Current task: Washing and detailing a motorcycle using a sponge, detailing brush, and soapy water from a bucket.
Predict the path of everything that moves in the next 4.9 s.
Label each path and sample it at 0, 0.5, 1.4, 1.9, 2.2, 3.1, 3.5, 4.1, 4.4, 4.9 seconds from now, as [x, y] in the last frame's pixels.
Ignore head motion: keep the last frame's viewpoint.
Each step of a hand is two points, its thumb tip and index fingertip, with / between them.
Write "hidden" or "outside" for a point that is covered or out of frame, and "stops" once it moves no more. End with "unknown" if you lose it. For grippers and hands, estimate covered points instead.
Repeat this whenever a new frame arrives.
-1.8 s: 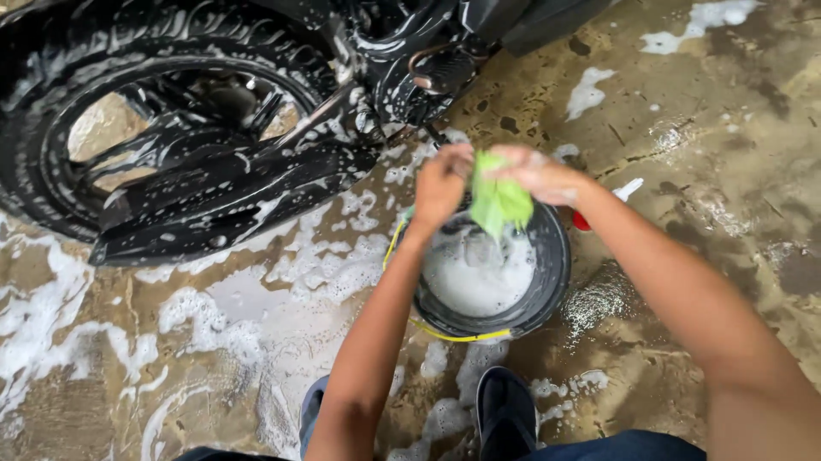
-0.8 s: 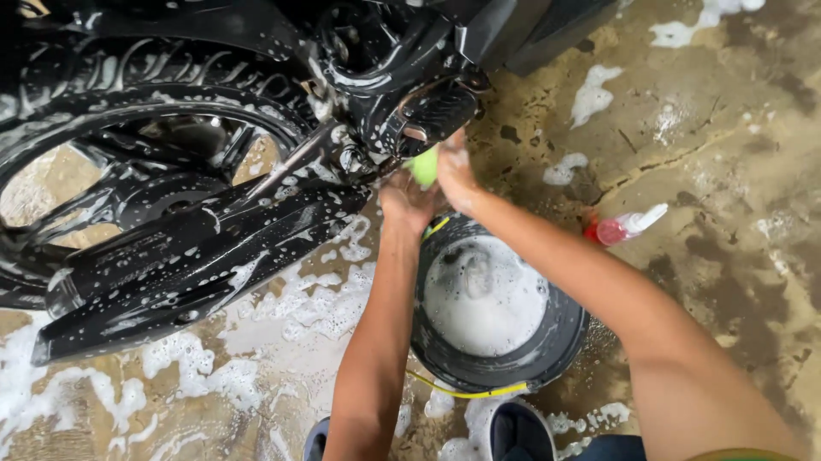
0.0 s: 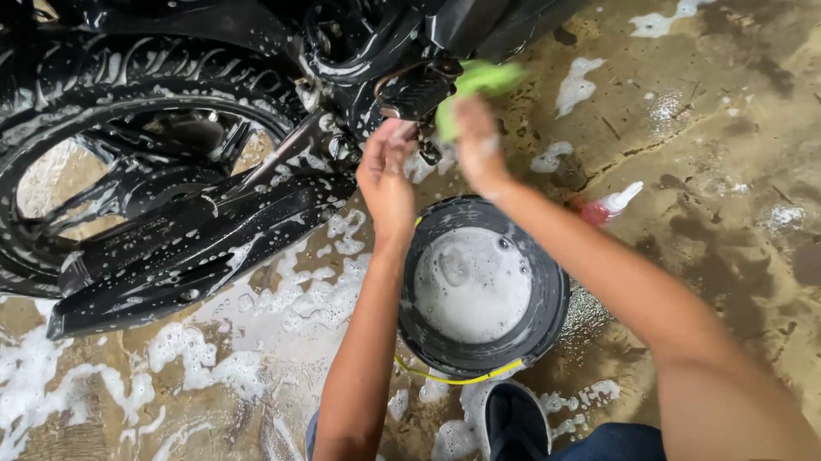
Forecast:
green microfiber wash sponge: [475, 92] [460, 80] hidden hidden [441, 45] [433, 136] [380, 160] [347, 14] [361, 7] [276, 25]
left hand: [400, 144]/[397, 119] [391, 138]/[400, 97] [366, 130]/[341, 92] [376, 126]/[354, 86] [384, 119]/[353, 71] [363, 183]/[374, 164] [380, 195]/[384, 185] [359, 213]/[372, 191] [288, 187]/[310, 152] [275, 115]/[288, 77]
right hand: [447, 104]/[458, 90] [422, 110]/[411, 103] [409, 76]/[415, 50] [434, 72]/[453, 29] [426, 105]/[445, 73] [440, 123]/[448, 121] [383, 154]/[388, 152] [288, 59]/[339, 70] [299, 51]/[364, 62] [264, 40]/[269, 44]

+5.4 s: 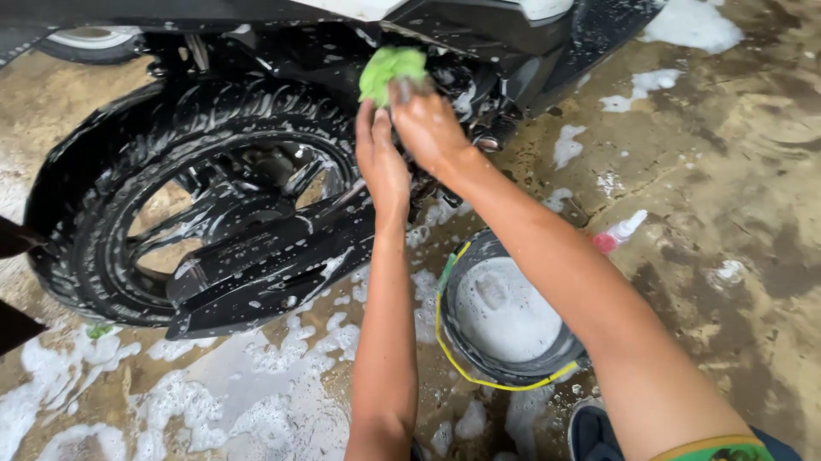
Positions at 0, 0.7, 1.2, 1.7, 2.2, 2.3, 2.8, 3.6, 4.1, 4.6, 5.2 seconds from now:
green microfiber wash sponge: [391, 73] [513, 269] [521, 251] [573, 53] [555, 80] [551, 83] [494, 108] [486, 209] [514, 276] [515, 240] [339, 26]
left hand: [377, 118]/[367, 104] [503, 224]/[496, 233] [531, 193]/[519, 210] [555, 127]/[548, 110] [499, 144]/[498, 134] [485, 139]/[481, 125] [505, 140]/[505, 130] [474, 207]/[489, 205] [509, 270]/[495, 280] [497, 245]/[482, 250] [321, 81]/[311, 46]
right hand: [407, 107]/[398, 85] [496, 273]/[492, 258] [500, 229]/[498, 229] [548, 81]/[562, 47] [535, 117]/[540, 80] [541, 123]/[541, 83] [508, 122]/[504, 119] [489, 219]/[487, 206] [514, 277]/[505, 262] [498, 232]/[480, 217] [327, 62]/[305, 18]

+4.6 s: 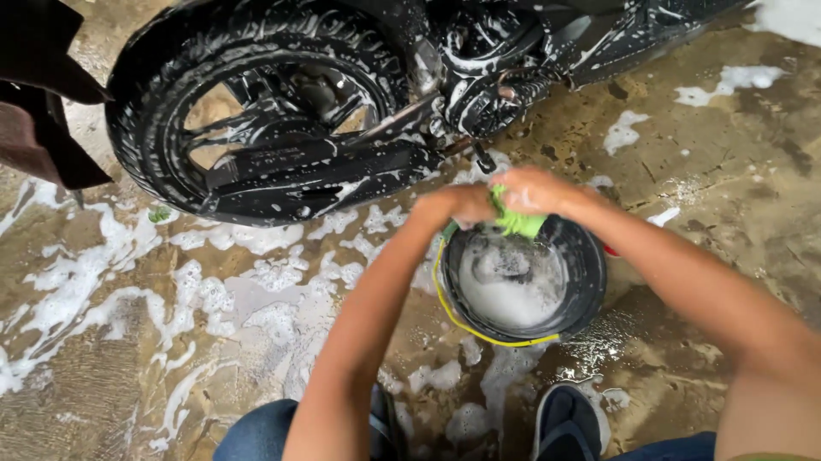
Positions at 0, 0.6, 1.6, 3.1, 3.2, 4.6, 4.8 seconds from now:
green microfiber wash sponge: [516, 215] outside outside [385, 151] [441, 117] [442, 134] [392, 156]
left hand: [493, 214]/[480, 217] [330, 6]/outside outside [329, 133]/[341, 122] [373, 133]/[366, 106] [410, 87]/[406, 89] [373, 71]/[384, 100]
right hand: [502, 204]/[489, 186] outside outside [368, 174]/[371, 163] [429, 135]/[441, 119] [420, 139]/[437, 116] [340, 155]/[343, 146]

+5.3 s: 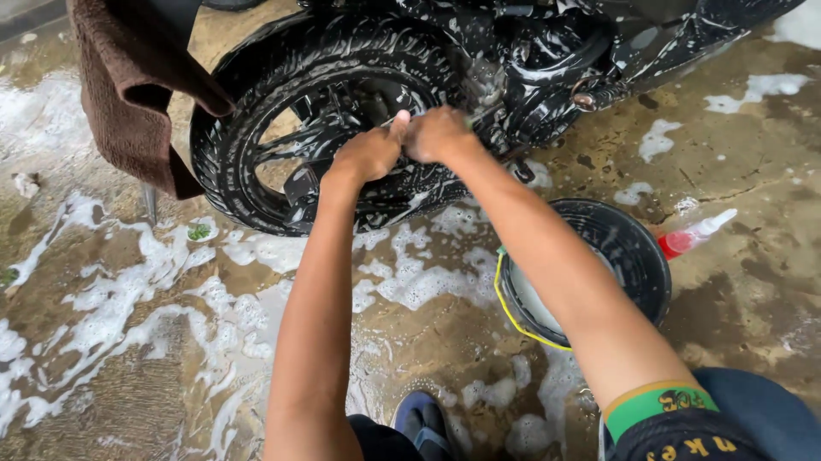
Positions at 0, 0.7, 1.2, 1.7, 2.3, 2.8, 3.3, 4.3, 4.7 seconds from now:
green microfiber wash sponge: [483, 183] [503, 197] [582, 293] [585, 245] [484, 101] [499, 101] [502, 100] [567, 190] [576, 280]
left hand: [403, 114]/[391, 145] [538, 150]/[532, 163] [554, 259]/[546, 258] [552, 224]/[547, 223] [471, 116]/[474, 103] [462, 116]/[463, 106] [470, 115]/[475, 111] [483, 134]/[490, 107] [543, 229]/[542, 211]
right hand: [409, 147]/[425, 142] [499, 197]/[491, 187] [544, 300]/[549, 290] [559, 259]/[563, 252] [479, 96]/[471, 83] [483, 117]/[474, 115] [488, 116]/[480, 112] [549, 184]/[537, 182] [527, 252]/[531, 243]

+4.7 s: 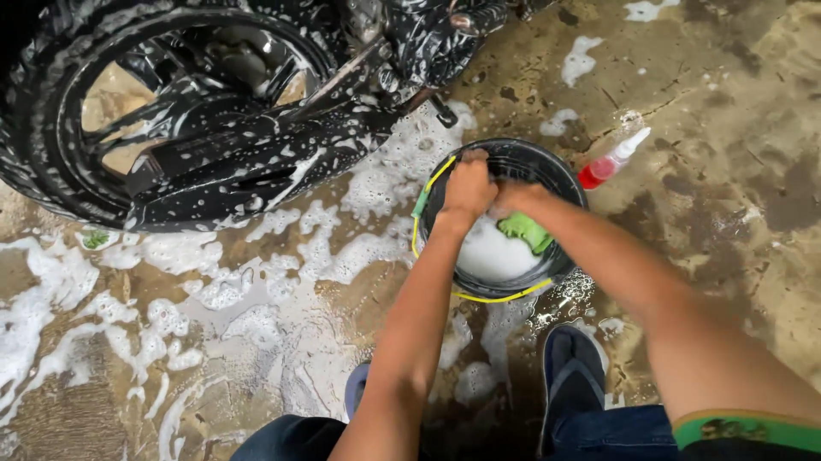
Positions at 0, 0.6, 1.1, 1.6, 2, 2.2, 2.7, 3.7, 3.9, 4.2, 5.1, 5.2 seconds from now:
blue detailing brush: hidden hidden [478, 162] [431, 88] [425, 61] [404, 58] [398, 63] [414, 46] [409, 51] [397, 46] [377, 33] [371, 29]
left hand: [490, 177]/[487, 157] [481, 189]/[470, 200] [476, 148]/[474, 144] [334, 30]/[340, 12] [369, 46]/[374, 17] [376, 44]/[373, 14] [371, 37]/[367, 31] [364, 45]/[372, 30] [364, 44]/[366, 27] [363, 45]/[365, 23] [368, 45]/[375, 15] [366, 47]/[375, 18]
right hand: [479, 203]/[483, 191] [499, 234]/[496, 210] [472, 166]/[476, 172] [434, 107]/[418, 86] [429, 67]/[419, 51] [411, 63]/[401, 55] [414, 65]/[397, 64] [423, 33]/[407, 45] [420, 51]/[400, 56] [407, 39]/[393, 50] [370, 41]/[380, 35] [382, 37]/[388, 37]

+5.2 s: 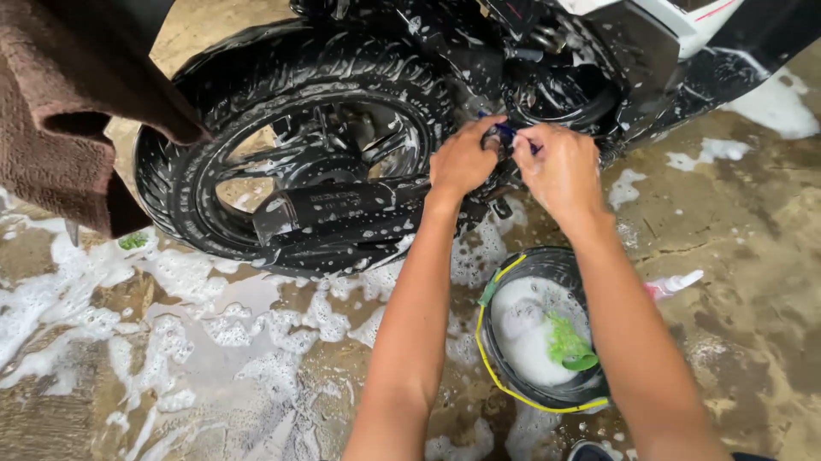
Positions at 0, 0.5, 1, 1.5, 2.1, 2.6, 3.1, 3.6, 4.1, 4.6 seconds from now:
blue detailing brush: [508, 131] [469, 98] [484, 103] [485, 117] [467, 91] [466, 94] [465, 85] [465, 83] [476, 112] [464, 125]
left hand: [493, 141]/[504, 120] [481, 146]/[459, 160] [482, 145]/[461, 167] [481, 146]/[460, 168] [481, 147]/[461, 168] [483, 145]/[462, 161] stops
right hand: [518, 141]/[519, 140] [501, 112]/[498, 115] [521, 118]/[524, 116] [524, 116]/[521, 117] [505, 111]/[503, 103] [497, 116]/[493, 99] [499, 114]/[498, 103] [496, 111]/[495, 98] [494, 106]/[491, 103] [488, 105]/[491, 104]

